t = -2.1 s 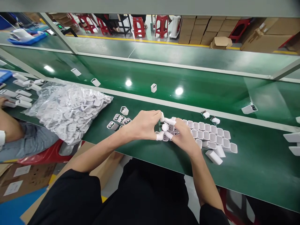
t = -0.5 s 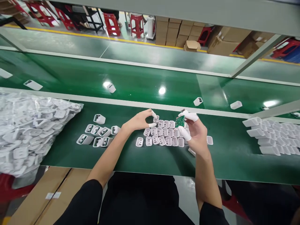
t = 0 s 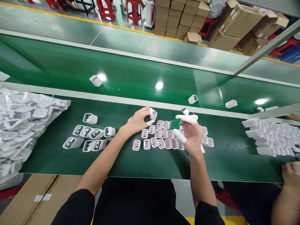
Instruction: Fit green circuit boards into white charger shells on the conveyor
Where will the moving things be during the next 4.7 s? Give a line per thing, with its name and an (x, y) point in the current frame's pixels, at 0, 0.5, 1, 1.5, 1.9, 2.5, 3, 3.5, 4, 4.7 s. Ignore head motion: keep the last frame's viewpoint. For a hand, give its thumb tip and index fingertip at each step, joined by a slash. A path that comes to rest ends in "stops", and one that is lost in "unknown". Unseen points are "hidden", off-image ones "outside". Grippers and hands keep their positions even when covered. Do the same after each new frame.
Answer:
green circuit board: (176, 124) (176, 138) (170, 138) (169, 137) (168, 137) (167, 136) (167, 134) (164, 129) hidden hidden
white charger shell: (153, 115) (165, 129) (160, 128) (159, 127) (160, 127) (161, 127) (162, 127) (159, 127) (162, 141) (144, 157)
left hand: (154, 120)/(153, 120) (161, 138)/(166, 125) (164, 142)/(166, 125) (164, 141)/(167, 124) (165, 142)/(167, 125) (167, 144)/(168, 125) (167, 145)/(167, 125) (166, 138)/(164, 124) (166, 153)/(162, 134) (152, 158)/(143, 143)
right hand: (173, 131)/(181, 119) (170, 149)/(181, 132) (164, 149)/(177, 130) (165, 148)/(175, 131) (165, 147)/(174, 130) (164, 143)/(171, 129) (163, 141)/(167, 124) (165, 138)/(164, 127) (167, 145)/(164, 126) (146, 146)/(145, 141)

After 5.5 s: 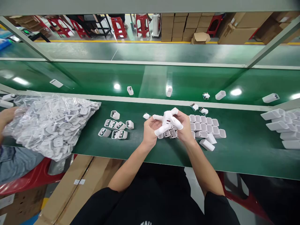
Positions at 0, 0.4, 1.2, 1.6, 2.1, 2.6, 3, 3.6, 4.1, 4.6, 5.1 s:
white charger shell: (167, 121) (164, 108) (139, 94) (128, 88) stops
white charger shell: (169, 91) (169, 91) (169, 91) (161, 87) (162, 94) (136, 117) (134, 151) (122, 147) (122, 140) (127, 145) (130, 145)
green circuit board: (195, 107) (195, 107) (195, 107) (194, 107) (190, 106) (179, 104) (169, 103) (154, 101) (123, 137) (123, 148) (127, 147)
green circuit board: (206, 96) (206, 96) (206, 96) (206, 96) (206, 96) (175, 93) (162, 92) (151, 108) (155, 109) stops
left hand: (172, 128)/(163, 119) (168, 112)/(159, 107) (153, 93)/(156, 87) (153, 96)/(157, 92) (163, 101)/(162, 94) (152, 125)/(148, 117) (143, 157)/(140, 145) (134, 154)/(129, 142) (126, 145)/(119, 133) (129, 150)/(121, 137) (132, 149)/(125, 137)
right hand: (169, 117)/(168, 118) (182, 113)/(173, 108) (219, 99)/(214, 98) (195, 107)/(195, 103) (192, 110)/(189, 106) unknown

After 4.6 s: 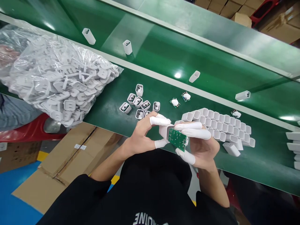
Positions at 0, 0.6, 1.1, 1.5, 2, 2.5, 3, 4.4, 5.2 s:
white charger shell: (165, 132) (170, 132) (170, 132) (170, 130) (161, 123) (135, 129) (144, 110) (283, 130) (202, 71)
green circuit board: (177, 139) (179, 139) (177, 138) (175, 135) (164, 128) (147, 136) hidden hidden hidden
white charger shell: (194, 76) (194, 76) (194, 76) (194, 76) (194, 76) (157, 62) (161, 84) (174, 89) (174, 89)
left hand: (169, 138)/(172, 124) (172, 139)/(177, 125) (172, 140)/(177, 125) (173, 141)/(175, 124) (167, 139)/(162, 119) (151, 149)/(143, 132) (159, 125)/(150, 113) (181, 125)/(173, 115) (182, 77)/(185, 70)
right hand: (175, 147)/(185, 132) (176, 147)/(186, 134) (176, 145)/(184, 130) (173, 141)/(179, 127) (183, 102)/(181, 88) (156, 69)/(155, 62) (165, 97)/(159, 82) (191, 115)/(183, 115) (242, 107)/(221, 101)

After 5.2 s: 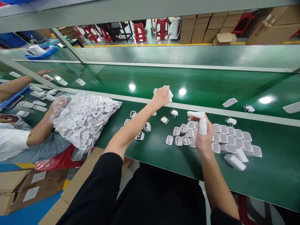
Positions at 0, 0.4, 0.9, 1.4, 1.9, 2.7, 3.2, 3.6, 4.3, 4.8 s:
white charger shell: (169, 95) (139, 88) (84, 76) stops
green circuit board: (174, 113) (174, 113) (174, 113) (174, 113) (174, 114) (159, 151) (161, 151) (160, 151) (155, 140) hidden
white charger shell: (154, 112) (154, 112) (151, 110) (148, 128) (146, 138) (144, 146) (144, 144) (143, 144) (144, 140) (139, 133)
left hand: (166, 99)/(168, 93) (166, 94)/(167, 88) (153, 114)/(152, 111) (156, 134)/(154, 125) (157, 140)/(154, 134) (161, 159)/(157, 139) (161, 158)/(158, 138) (161, 159)/(159, 137) (162, 150)/(158, 136) (157, 144)/(152, 132)
right hand: (202, 118)/(189, 115) (188, 118)/(183, 116) (178, 116)/(180, 112) (174, 118)/(171, 111) (175, 116)/(173, 114) (161, 162)/(158, 143) (162, 164)/(160, 144) (161, 162)/(159, 144) (161, 152)/(152, 139) (155, 137)/(157, 127)

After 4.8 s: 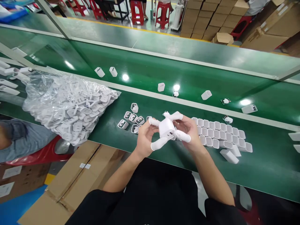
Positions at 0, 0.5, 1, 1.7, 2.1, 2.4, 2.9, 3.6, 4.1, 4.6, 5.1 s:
white charger shell: (167, 129) (168, 118) (166, 97) (163, 74) stops
white charger shell: (161, 87) (161, 87) (161, 87) (137, 74) (141, 79) (172, 85) (185, 93) (191, 123) (176, 138) (170, 139) (170, 138)
white charger shell: (206, 95) (206, 95) (206, 95) (206, 95) (186, 88) (176, 84) (182, 99) (181, 111) stops
green circuit board: (176, 94) (176, 94) (176, 94) (162, 79) (158, 75) (195, 86) (191, 89) (211, 110) (192, 143) (182, 146) (178, 146)
green circuit board: (225, 101) (225, 101) (225, 101) (225, 101) (225, 101) (196, 89) (189, 92) (190, 112) stops
left hand: (171, 140)/(162, 128) (165, 122)/(159, 119) (161, 102)/(155, 100) (141, 82)/(136, 78) (146, 88)/(142, 81) (168, 91)/(170, 88) (178, 100)/(179, 95) (181, 132)/(180, 125) (173, 147)/(173, 134) (178, 157)/(164, 131) (177, 153)/(169, 133)
right hand: (171, 133)/(168, 122) (165, 114)/(162, 113) (166, 95)/(168, 94) (160, 87)/(152, 86) (161, 78)/(158, 75) (193, 91)/(193, 88) (185, 94)/(186, 90) (197, 117)/(197, 106) (180, 154)/(193, 137) (170, 161)/(186, 139) (165, 163)/(182, 142)

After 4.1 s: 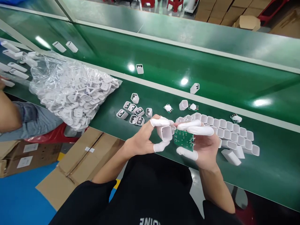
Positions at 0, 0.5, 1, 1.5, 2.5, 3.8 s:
white charger shell: (165, 133) (158, 134) (158, 133) (160, 134) (163, 129) (165, 122)
green circuit board: (184, 139) (173, 142) (169, 141) (169, 141) (167, 131) hidden
left hand: (168, 142)/(169, 128) (172, 152)/(160, 124) (172, 148)/(164, 127) (173, 150)/(166, 126) (174, 144)/(169, 124) (168, 129)/(167, 115)
right hand: (174, 150)/(189, 133) (161, 156)/(181, 134) (156, 157)/(176, 137) (156, 156)/(176, 137) (161, 142)/(169, 129) (174, 140)/(169, 121)

